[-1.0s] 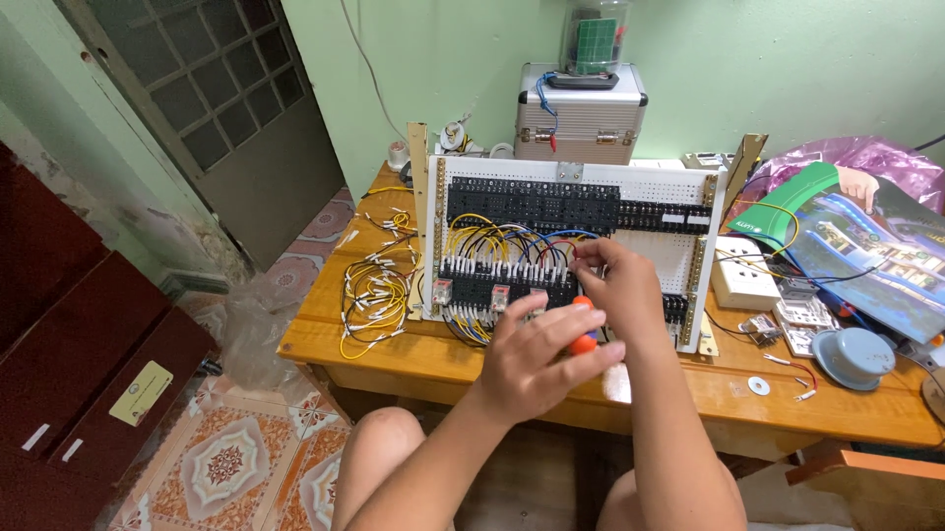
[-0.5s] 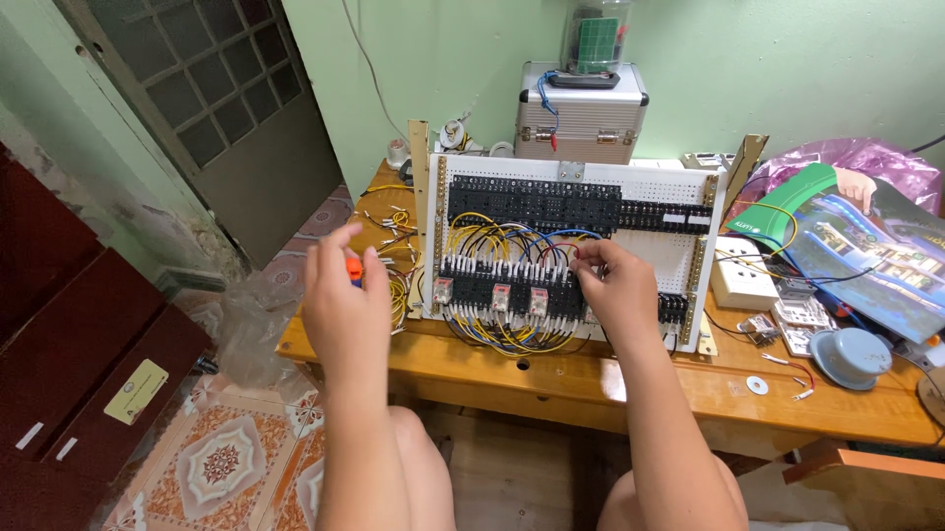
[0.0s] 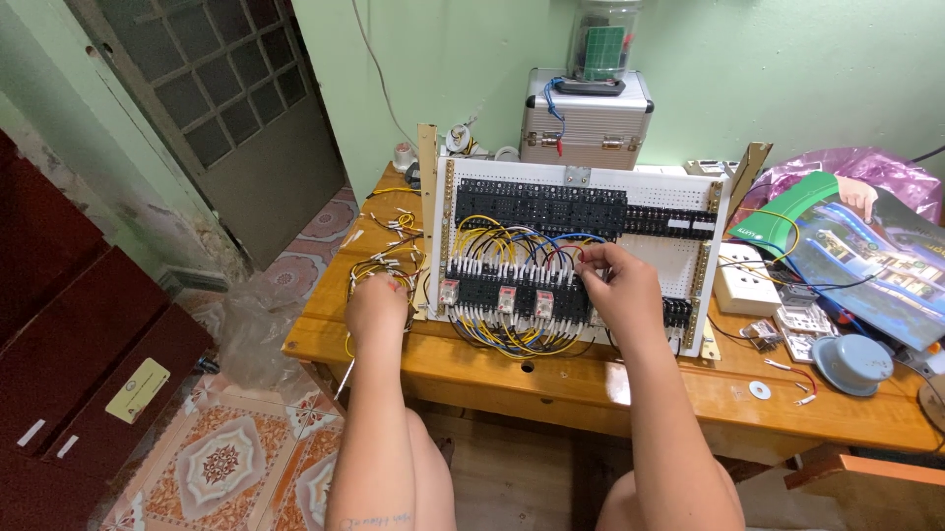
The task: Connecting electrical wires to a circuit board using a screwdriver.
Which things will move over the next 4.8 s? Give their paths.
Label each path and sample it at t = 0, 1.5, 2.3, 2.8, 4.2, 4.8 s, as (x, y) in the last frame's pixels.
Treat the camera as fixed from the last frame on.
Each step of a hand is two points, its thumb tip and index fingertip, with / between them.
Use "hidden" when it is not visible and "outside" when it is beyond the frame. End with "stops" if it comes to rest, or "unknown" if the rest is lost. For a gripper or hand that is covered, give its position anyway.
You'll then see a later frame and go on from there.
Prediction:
orange and blue screwdriver: (351, 363) (350, 280) (452, 292) (490, 309) (500, 315) (498, 317)
short black wire: hidden hidden hidden (544, 274) (596, 265) (601, 262)
left hand: (404, 291)/(399, 291) (364, 279)/(363, 285) (480, 274)/(480, 268) (528, 289)/(532, 283) (545, 294)/(550, 286) (542, 298)/(547, 284)
right hand: (582, 271)/(580, 262) (580, 272)/(578, 261) (619, 238)/(608, 230) (582, 263)/(570, 266) (572, 277)/(568, 259) (544, 288)/(546, 283)

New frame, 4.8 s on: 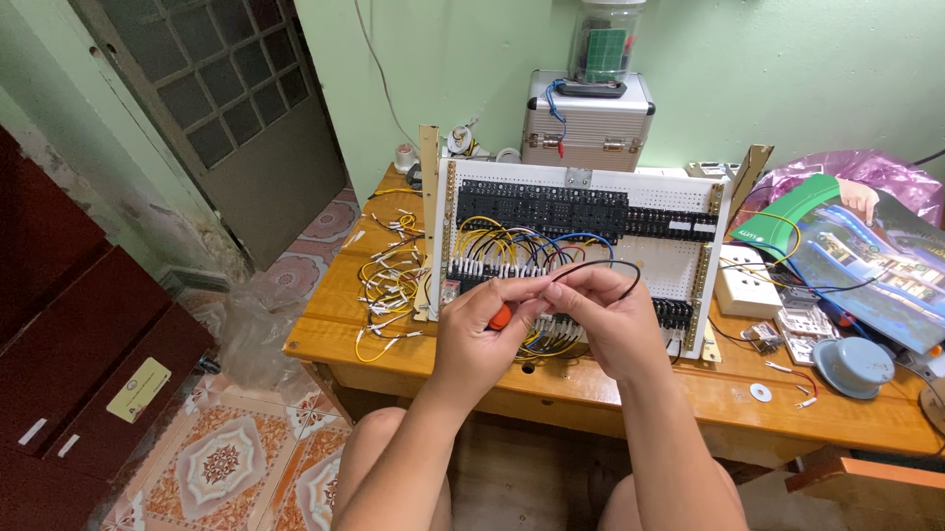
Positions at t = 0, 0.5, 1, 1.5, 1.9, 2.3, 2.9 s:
orange and blue screwdriver: (499, 317) (474, 292) (470, 290) (470, 289) (478, 291) (480, 314) (474, 315)
short black wire: (602, 263) (647, 236) (626, 236) (602, 243) (595, 235) (527, 243) (525, 243)
left hand: (544, 299)/(548, 285) (481, 280)/(480, 244) (482, 282)/(474, 280) (482, 286)/(478, 285) (491, 314)/(494, 294) (498, 321)/(476, 293) (491, 321)/(466, 282)
right hand: (545, 289)/(547, 284) (587, 256)/(595, 249) (573, 257)/(585, 246) (556, 259)/(566, 249) (552, 256)/(559, 244) (502, 265)/(503, 257) (500, 265)/(501, 258)

